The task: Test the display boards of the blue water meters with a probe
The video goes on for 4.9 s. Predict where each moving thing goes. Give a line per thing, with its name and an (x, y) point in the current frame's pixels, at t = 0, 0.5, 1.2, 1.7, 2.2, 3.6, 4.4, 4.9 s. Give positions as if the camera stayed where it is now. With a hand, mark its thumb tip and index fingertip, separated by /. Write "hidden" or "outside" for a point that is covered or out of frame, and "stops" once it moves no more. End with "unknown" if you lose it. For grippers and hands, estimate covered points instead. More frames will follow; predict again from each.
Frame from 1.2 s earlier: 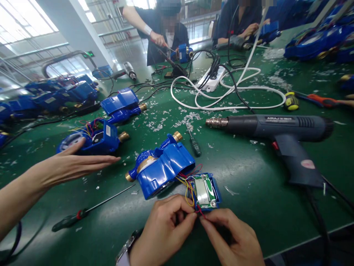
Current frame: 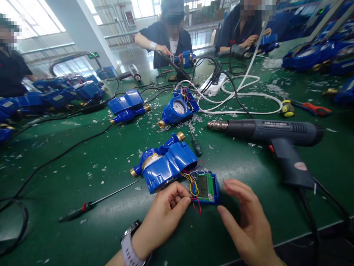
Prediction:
LCD display board in blue housing: (205, 188) (203, 193) (204, 198) (206, 192) (207, 196) (205, 196) stops
left hand: (191, 197)/(189, 202) (192, 198)/(188, 203) (187, 200)/(194, 199) (204, 230)/(193, 202) (189, 203)/(190, 202) (190, 202)/(192, 203) (184, 197)/(187, 198) (189, 204)/(192, 196)
right hand: (222, 205)/(225, 187) (209, 201)/(207, 166) (211, 201)/(208, 170) (209, 206)/(215, 180) (210, 209)/(215, 189) (209, 207)/(208, 188) (210, 206)/(212, 183) (209, 202)/(213, 178)

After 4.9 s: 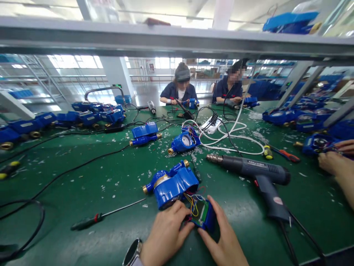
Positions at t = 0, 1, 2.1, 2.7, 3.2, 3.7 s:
LCD display board in blue housing: (204, 214) (196, 230) (198, 227) (191, 242) (193, 236) (193, 234)
small green-handled probe screwdriver: (197, 172) (197, 172) (222, 211) (213, 222) (234, 251) outside
left hand: (190, 224)/(193, 216) (193, 261)/(197, 209) (188, 238)/(186, 227) outside/(195, 217) outside/(195, 213) (195, 260)/(196, 212)
right hand: (207, 223)/(211, 199) (213, 229)/(209, 207) (197, 248)/(206, 218) (195, 259)/(199, 235) outside/(234, 253) outside

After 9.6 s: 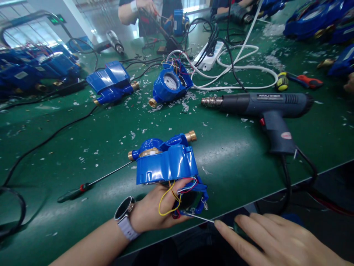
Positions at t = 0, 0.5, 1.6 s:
LCD display board in blue housing: (192, 199) (191, 201) (189, 221)
small green-handled probe screwdriver: (224, 225) (226, 226) (204, 216)
left hand: (191, 216)/(191, 177) (192, 214)/(191, 177) (175, 246)/(168, 220)
right hand: (255, 239)/(220, 226) (263, 240)/(220, 226) (186, 240)/(202, 230)

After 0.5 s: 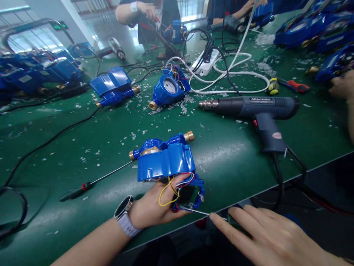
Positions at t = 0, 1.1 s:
LCD display board in blue housing: (189, 196) (187, 214)
small green-handled probe screwdriver: (221, 217) (201, 209)
left hand: (190, 209)/(189, 173) (174, 236)/(168, 214)
right hand: (254, 228)/(216, 218) (185, 232)/(200, 223)

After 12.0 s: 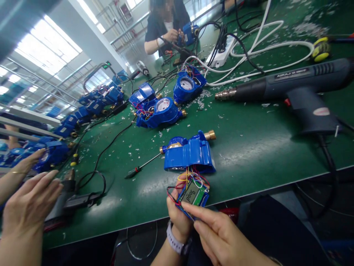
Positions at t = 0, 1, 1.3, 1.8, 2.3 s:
left hand: (173, 187)/(186, 176) (175, 190)/(186, 178) (172, 194)/(185, 176) (178, 187)/(196, 177) (175, 189)/(185, 176)
right hand: (192, 220)/(179, 203) (209, 227)/(186, 204) (216, 237)/(185, 207) (220, 231)/(188, 209) (206, 227)/(184, 209)

